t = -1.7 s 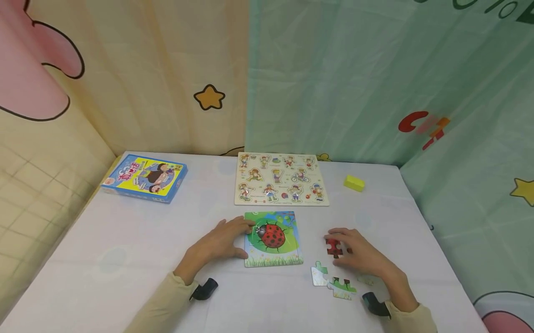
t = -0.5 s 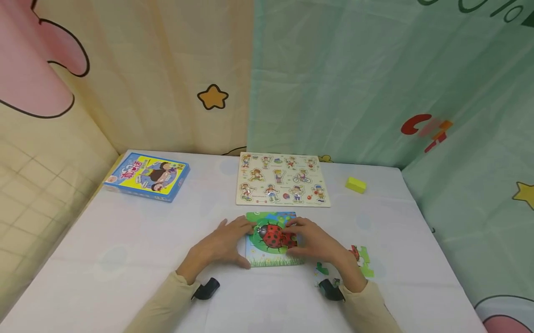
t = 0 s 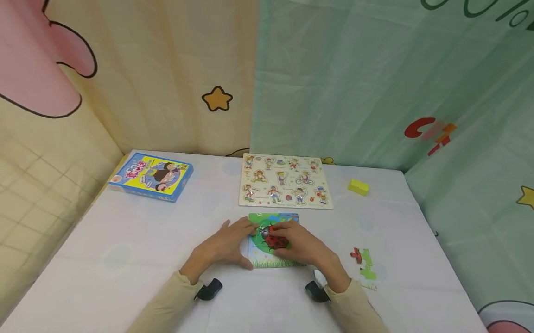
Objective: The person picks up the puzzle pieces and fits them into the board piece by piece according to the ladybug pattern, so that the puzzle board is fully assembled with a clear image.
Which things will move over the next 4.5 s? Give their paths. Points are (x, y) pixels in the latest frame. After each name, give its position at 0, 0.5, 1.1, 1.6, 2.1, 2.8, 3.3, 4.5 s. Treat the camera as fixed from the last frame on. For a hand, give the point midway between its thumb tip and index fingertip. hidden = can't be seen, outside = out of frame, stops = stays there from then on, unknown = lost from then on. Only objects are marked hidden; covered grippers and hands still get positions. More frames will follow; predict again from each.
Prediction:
right hand: (270, 245) (269, 245) (269, 245) (269, 247) (269, 245) (312, 240) (348, 250) (348, 256)

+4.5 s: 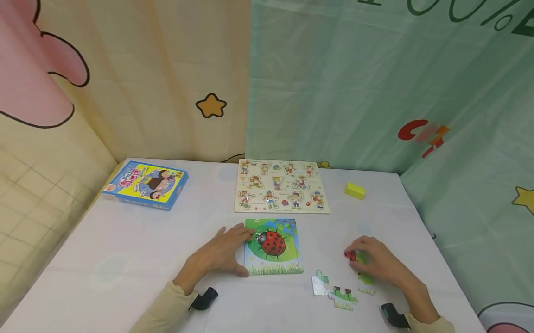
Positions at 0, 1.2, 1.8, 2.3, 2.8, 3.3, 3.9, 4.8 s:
red and green puzzle piece: (355, 256) (293, 242) (286, 239) (286, 238) (284, 237) (284, 237) (290, 240) (289, 239)
right hand: (345, 261) (288, 250) (279, 247) (278, 246) (277, 247) (278, 247) (289, 242) (317, 287)

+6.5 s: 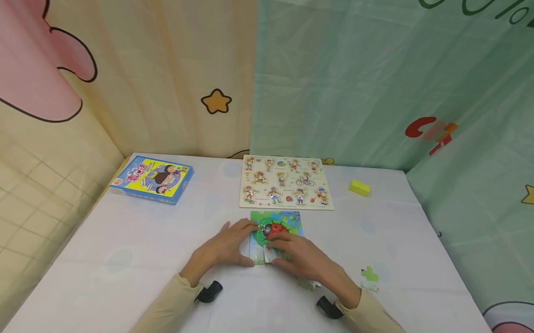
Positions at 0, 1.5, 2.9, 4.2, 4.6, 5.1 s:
pale blue and green corner puzzle piece: (271, 253) (260, 253) stops
grass puzzle piece with ladybug legs: (312, 284) (312, 284) (312, 284) (308, 277) (308, 277) (298, 261)
right hand: (267, 258) (257, 255) (304, 272) (301, 278) (302, 280) (292, 263)

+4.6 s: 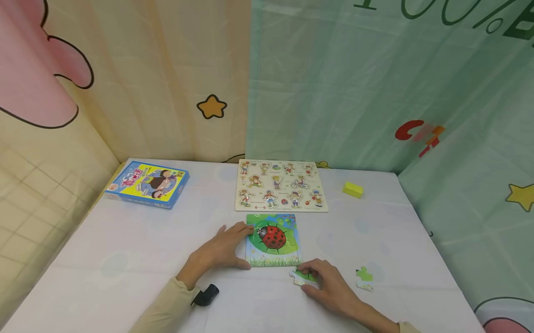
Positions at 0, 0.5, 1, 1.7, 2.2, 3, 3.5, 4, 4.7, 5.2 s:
grass puzzle piece with ladybug legs: (304, 277) (293, 262) (276, 251) (273, 253) (273, 254) stops
right hand: (298, 282) (287, 265) (269, 257) (267, 258) (265, 258) (266, 260) (266, 260) (269, 259) (316, 264) (348, 276)

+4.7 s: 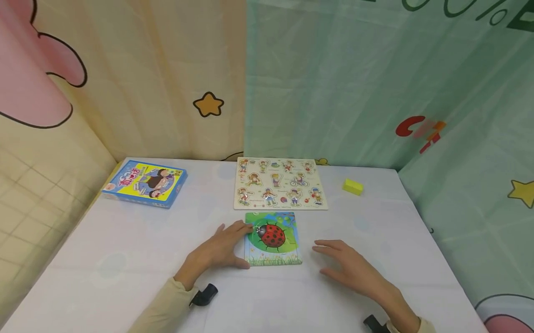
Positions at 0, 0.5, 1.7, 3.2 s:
light green corner puzzle piece: (364, 273) (364, 273) (345, 264) hidden
right hand: (315, 263) (348, 274) (340, 267) unknown

